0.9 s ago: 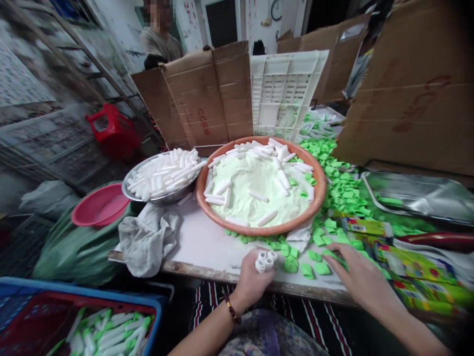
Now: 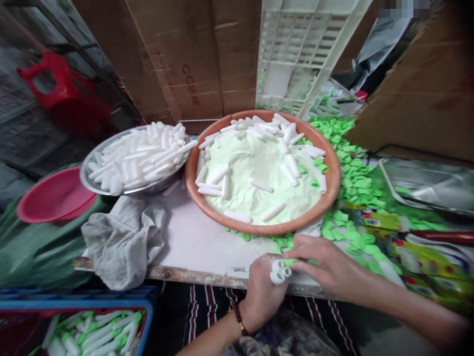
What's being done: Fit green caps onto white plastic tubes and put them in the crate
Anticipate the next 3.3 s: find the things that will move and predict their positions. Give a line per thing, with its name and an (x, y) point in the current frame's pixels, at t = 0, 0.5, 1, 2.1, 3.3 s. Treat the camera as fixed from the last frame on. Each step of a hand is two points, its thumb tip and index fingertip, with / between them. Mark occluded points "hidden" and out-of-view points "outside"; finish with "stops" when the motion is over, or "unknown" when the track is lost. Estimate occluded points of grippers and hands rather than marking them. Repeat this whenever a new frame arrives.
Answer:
bunch of white plastic tubes: (279, 271) (279, 271) (278, 272) (209, 260) (272, 281)
left hand: (283, 271)/(289, 275) (282, 270)/(290, 271) (279, 273)/(287, 267) (219, 253)/(221, 244) (269, 288)/(273, 287)
right hand: (289, 264)/(288, 272) (301, 263)/(292, 266) (322, 245)/(322, 243) (282, 247)/(281, 244) unknown

